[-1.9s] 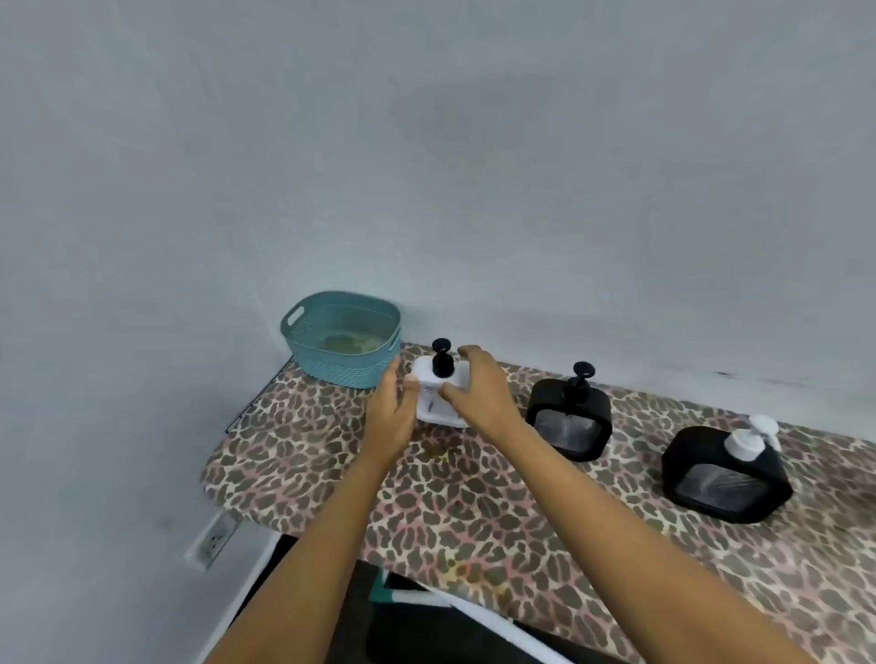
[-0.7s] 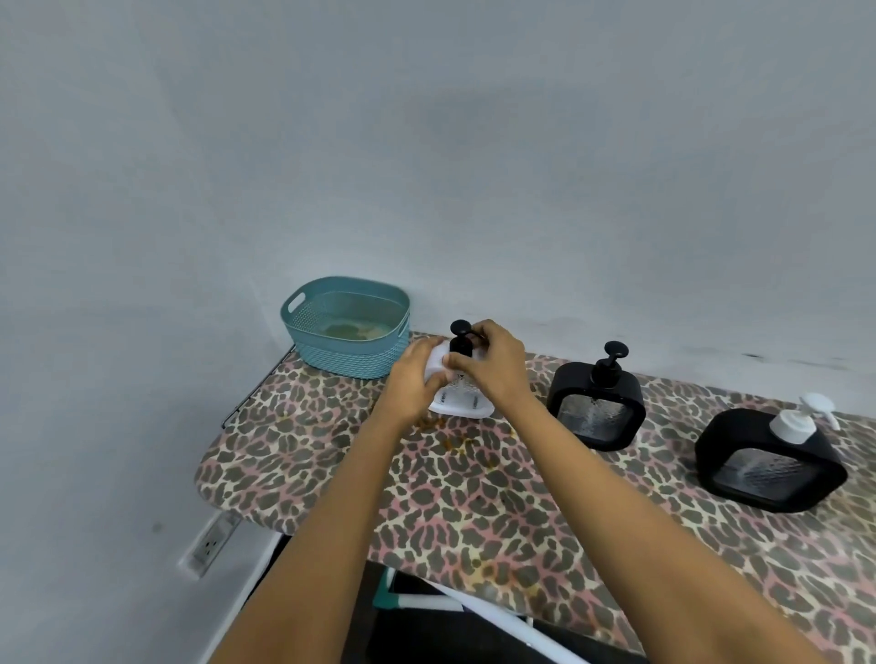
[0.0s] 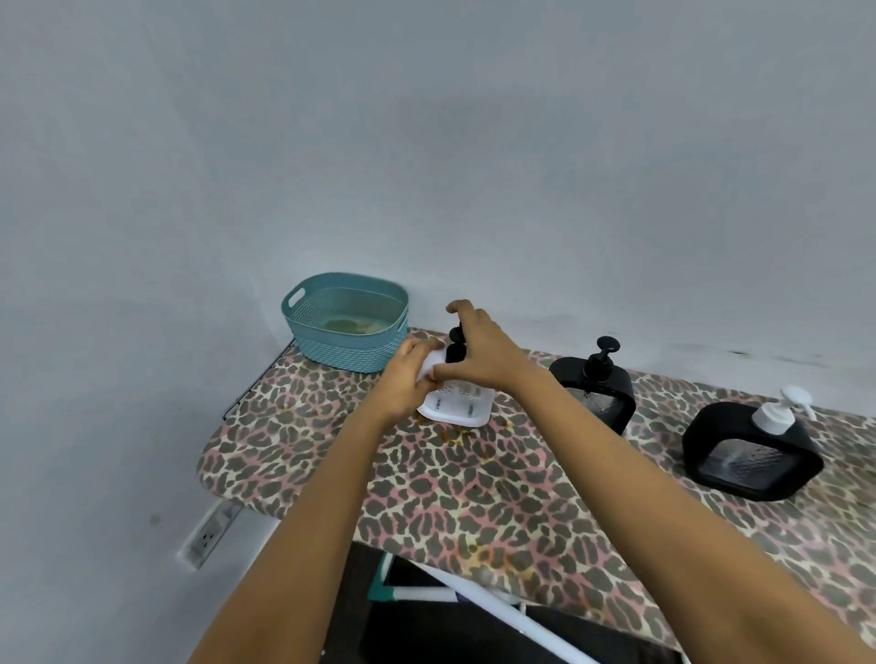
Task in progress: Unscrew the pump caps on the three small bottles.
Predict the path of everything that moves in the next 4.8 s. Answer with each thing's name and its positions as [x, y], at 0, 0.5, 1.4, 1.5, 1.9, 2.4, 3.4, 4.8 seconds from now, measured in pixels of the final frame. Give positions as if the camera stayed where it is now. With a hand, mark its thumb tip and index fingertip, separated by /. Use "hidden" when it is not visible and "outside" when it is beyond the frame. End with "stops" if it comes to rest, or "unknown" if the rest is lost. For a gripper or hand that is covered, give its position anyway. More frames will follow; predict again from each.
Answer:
black pump cap with short tube: [456, 346] [456, 338] [471, 462] [472, 463] [479, 464] stops
black pump cap with short tube: [601, 359] [601, 359] [601, 359] [601, 359] [601, 359] [603, 358] [600, 358] [664, 511]
left hand: [439, 375]/[440, 341] [438, 377]/[439, 339] [388, 407]/[378, 383] [394, 406]/[383, 384] [519, 387]/[499, 355] [585, 393]/[585, 361] [574, 388]/[583, 357] [660, 436]/[645, 402]
right hand: [432, 372]/[444, 313] [453, 355]/[448, 330] [469, 461]/[484, 457] [468, 461]/[483, 456] [613, 375]/[645, 366] [583, 367]/[604, 371] [575, 369]/[613, 321] [711, 474]/[753, 479]

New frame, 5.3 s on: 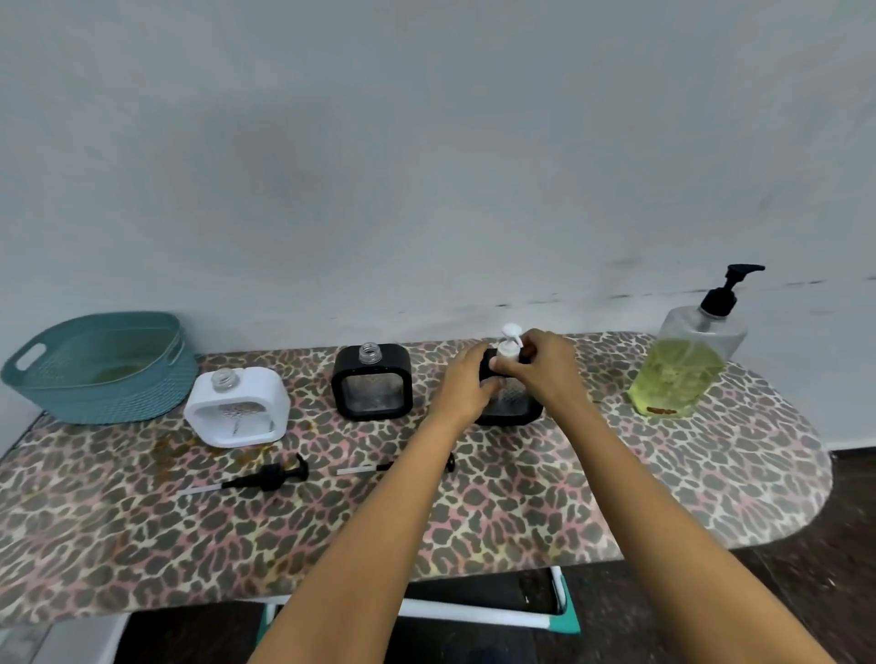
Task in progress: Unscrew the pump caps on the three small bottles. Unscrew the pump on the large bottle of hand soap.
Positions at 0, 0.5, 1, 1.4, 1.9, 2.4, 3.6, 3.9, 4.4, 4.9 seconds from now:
white pump cap with tube: [509, 345] [506, 341] [507, 339] [507, 337] [507, 336] [506, 351] [563, 418] [548, 460] [586, 456] [586, 456]
black pump with long tube: [721, 298] [721, 298] [721, 298] [721, 298] [721, 298] [721, 298] [721, 298] [721, 298] [721, 298] [693, 299]
large clear bottle of yellow soap: [684, 364] [684, 364] [684, 364] [684, 364] [684, 364] [684, 364] [684, 364] [684, 364] [684, 364] [653, 371]
left hand: [502, 374]/[492, 340] [501, 374]/[492, 340] [498, 377]/[490, 338] [496, 375]/[490, 337] [497, 375]/[489, 338] [494, 376]/[490, 341] [500, 377]/[478, 327] [492, 367]/[463, 336] [656, 375]/[627, 330] [683, 372]/[643, 319]
right hand: [491, 361]/[514, 360] [501, 351]/[521, 355] [493, 354]/[513, 356] [490, 359]/[503, 341] [490, 350]/[517, 337] [478, 355]/[512, 333] [572, 428]/[571, 417] [551, 471]/[549, 450] [704, 308]/[746, 298] [675, 313]/[686, 303]

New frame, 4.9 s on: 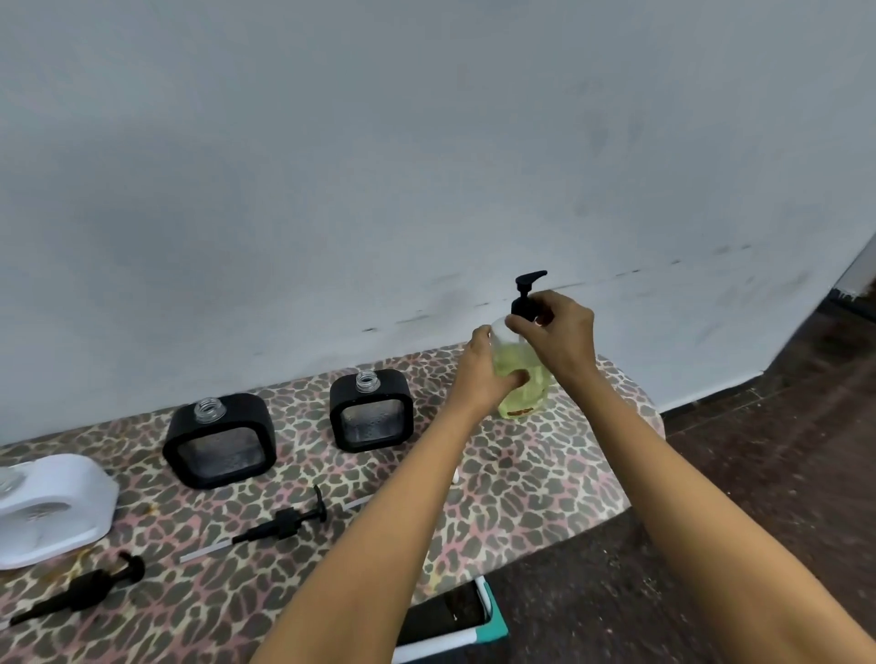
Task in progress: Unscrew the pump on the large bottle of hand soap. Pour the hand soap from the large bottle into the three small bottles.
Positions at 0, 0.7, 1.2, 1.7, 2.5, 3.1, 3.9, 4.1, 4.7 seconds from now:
black pump with long tube: [526, 304] [489, 311] [486, 312] [493, 307] [491, 310] [649, 152] [577, 414] [581, 443] [581, 443]
large clear bottle of yellow soap: [519, 371] [483, 386] [483, 384] [483, 385] [484, 384] [484, 382] [484, 381] [484, 382] [478, 359]
left hand: [527, 372]/[490, 327] [487, 368]/[458, 334] [487, 369]/[461, 334] [487, 371]/[459, 334] [487, 371]/[457, 333] [488, 374]/[460, 337] [488, 372]/[462, 338] [489, 371]/[461, 338] [475, 351]/[449, 305]
right hand: [511, 319]/[520, 308] [479, 327]/[485, 325] [482, 329]/[478, 289] [476, 329]/[482, 305] [474, 336]/[494, 287] [615, 169]/[635, 158] [556, 410]/[565, 424] [557, 393]/[596, 405] [459, 384]/[477, 328]

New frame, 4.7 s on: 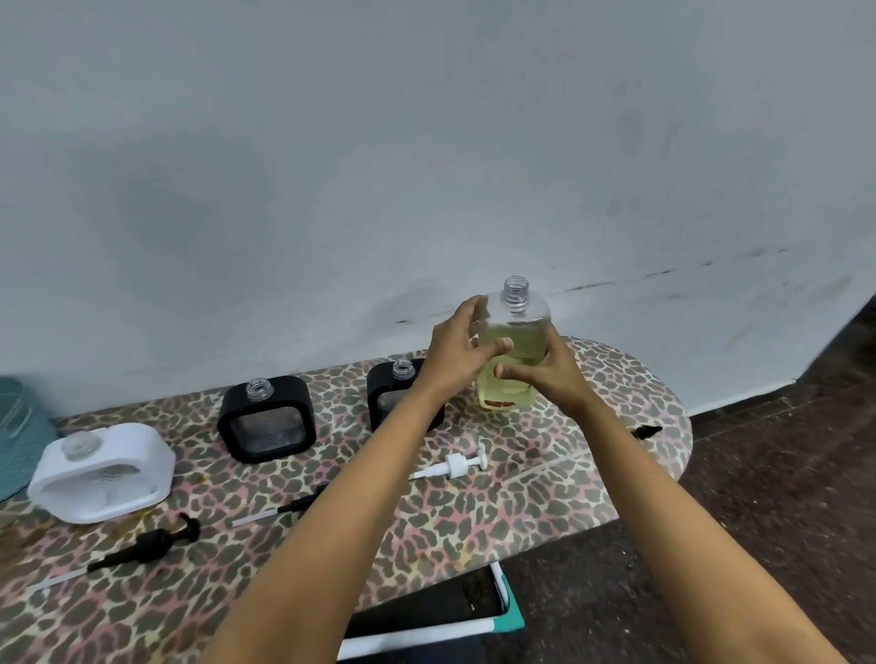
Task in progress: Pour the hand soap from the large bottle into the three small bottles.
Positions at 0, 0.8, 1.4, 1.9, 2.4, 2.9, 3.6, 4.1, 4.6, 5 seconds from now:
large clear bottle of yellow soap: [512, 349] [487, 376] [483, 377] [483, 374] [482, 371] [481, 368] stops
left hand: [510, 341]/[486, 297] [407, 393]/[380, 357] [406, 396]/[386, 368] stops
right hand: [494, 373]/[512, 320] [466, 392]/[485, 345] [468, 398]/[474, 344] [469, 399]/[470, 340] [473, 397]/[470, 337] [473, 393]/[468, 333] [472, 390]/[465, 329] stops

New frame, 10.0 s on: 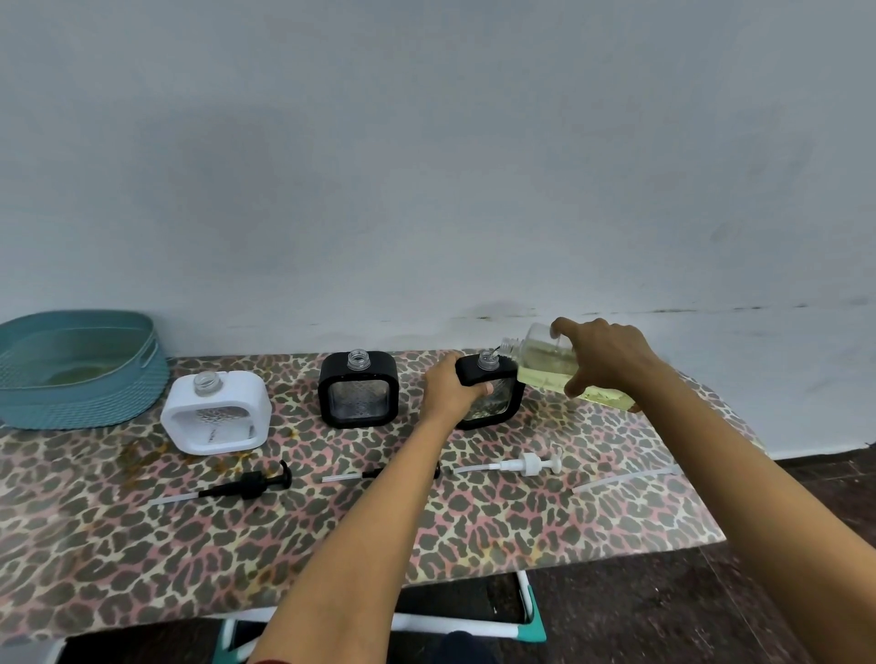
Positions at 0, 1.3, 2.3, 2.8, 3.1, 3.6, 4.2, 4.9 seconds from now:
large clear bottle of yellow soap: [571, 367] [571, 366] [571, 366] [562, 376] [555, 365] [471, 362] [434, 387] [441, 388]
small black square bottle with clear window: [490, 392] [489, 390] [489, 390] [488, 391] [489, 390] [454, 405] hidden hidden
left hand: [491, 388]/[471, 362] [491, 389]/[472, 364] [492, 388]/[472, 363] [492, 389]/[471, 363] [491, 391]/[461, 356] [402, 356]/[375, 329] [354, 374]/[329, 345] [352, 372]/[330, 346]
right hand: [564, 392]/[557, 331] [567, 393]/[556, 331] [568, 393]/[557, 330] [547, 397]/[545, 341] [531, 377]/[547, 326] [443, 371]/[469, 319] [409, 402]/[422, 346] [418, 406]/[422, 350]

